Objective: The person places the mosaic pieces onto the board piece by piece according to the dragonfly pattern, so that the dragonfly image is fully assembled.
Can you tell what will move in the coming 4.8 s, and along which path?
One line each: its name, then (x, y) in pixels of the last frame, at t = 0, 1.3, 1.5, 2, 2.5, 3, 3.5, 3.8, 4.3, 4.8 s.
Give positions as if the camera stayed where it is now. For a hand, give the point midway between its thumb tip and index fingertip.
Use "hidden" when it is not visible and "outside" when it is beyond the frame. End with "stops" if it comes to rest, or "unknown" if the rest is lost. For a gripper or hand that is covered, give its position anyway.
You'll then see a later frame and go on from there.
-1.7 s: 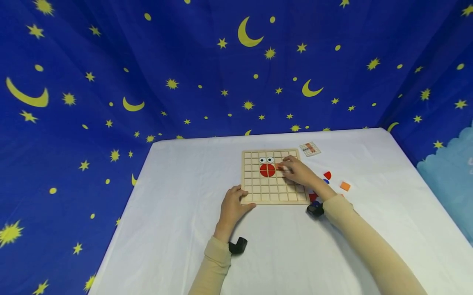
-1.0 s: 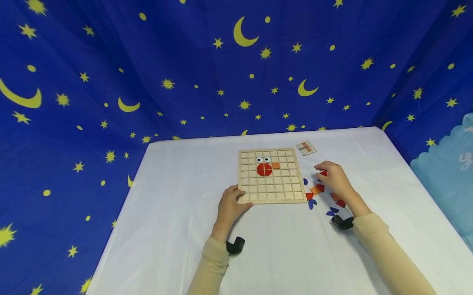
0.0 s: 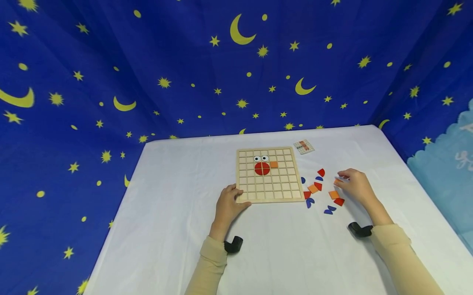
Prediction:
orange square tile: (338, 183) (336, 182) (335, 181) (323, 173) (307, 169) (293, 168) (281, 172) (276, 171) stops
right hand: (336, 179) (335, 182) (334, 180) (322, 173) (305, 169) (291, 168) (279, 171) (274, 172) stops

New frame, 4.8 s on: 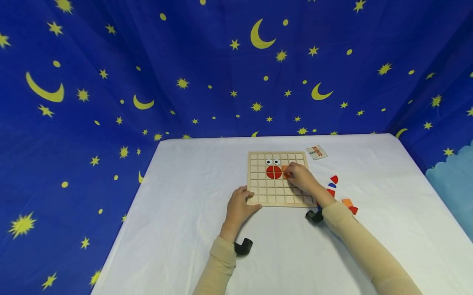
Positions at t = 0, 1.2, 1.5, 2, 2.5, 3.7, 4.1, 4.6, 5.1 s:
orange square tile: (347, 202) hidden hidden hidden (347, 201) (324, 182) (308, 176) (293, 171) (278, 167)
right hand: (283, 176) (323, 179) (331, 185) (341, 196) (344, 199) (318, 182) (303, 175) (288, 171) (274, 166)

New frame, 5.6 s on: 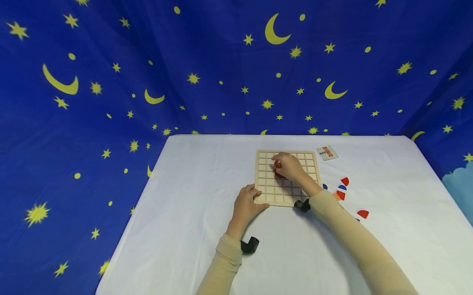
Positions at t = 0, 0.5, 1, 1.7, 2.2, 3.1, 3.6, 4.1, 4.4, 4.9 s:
right hand: (273, 164) (267, 165) (266, 166) (268, 165) (284, 167) (333, 188) (337, 196) stops

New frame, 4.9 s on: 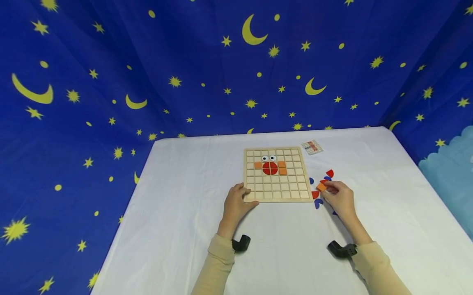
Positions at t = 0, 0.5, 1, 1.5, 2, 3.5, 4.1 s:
orange square tile: (321, 187) (308, 174) (293, 168) (277, 167) (264, 168) (257, 172) (259, 173)
right hand: (322, 188) (309, 174) (294, 167) (277, 166) (264, 167) (257, 170) (272, 165)

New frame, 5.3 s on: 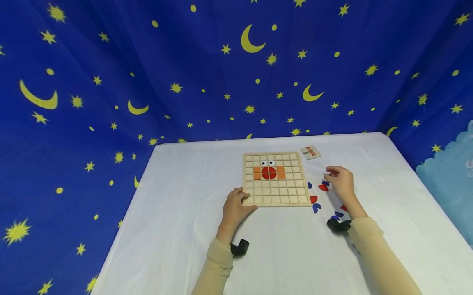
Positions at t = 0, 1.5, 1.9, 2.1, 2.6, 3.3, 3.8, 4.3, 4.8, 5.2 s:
red quarter-circle tile: hidden (329, 178) (329, 177) (328, 176) (321, 172) (302, 168) (293, 167) (288, 168) stops
right hand: (324, 172) (327, 176) (326, 176) (326, 175) (318, 172) (299, 168) (289, 166) (284, 168) stops

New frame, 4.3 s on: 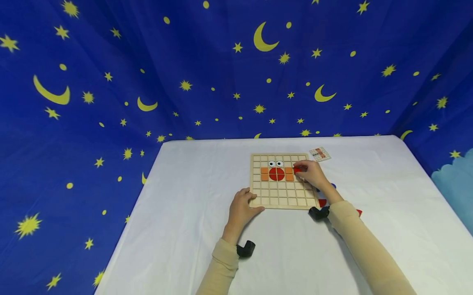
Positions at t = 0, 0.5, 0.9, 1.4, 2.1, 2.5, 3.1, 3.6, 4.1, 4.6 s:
right hand: (293, 169) (292, 169) (293, 169) (299, 168) (318, 179) (322, 189) (321, 199) (324, 196) stops

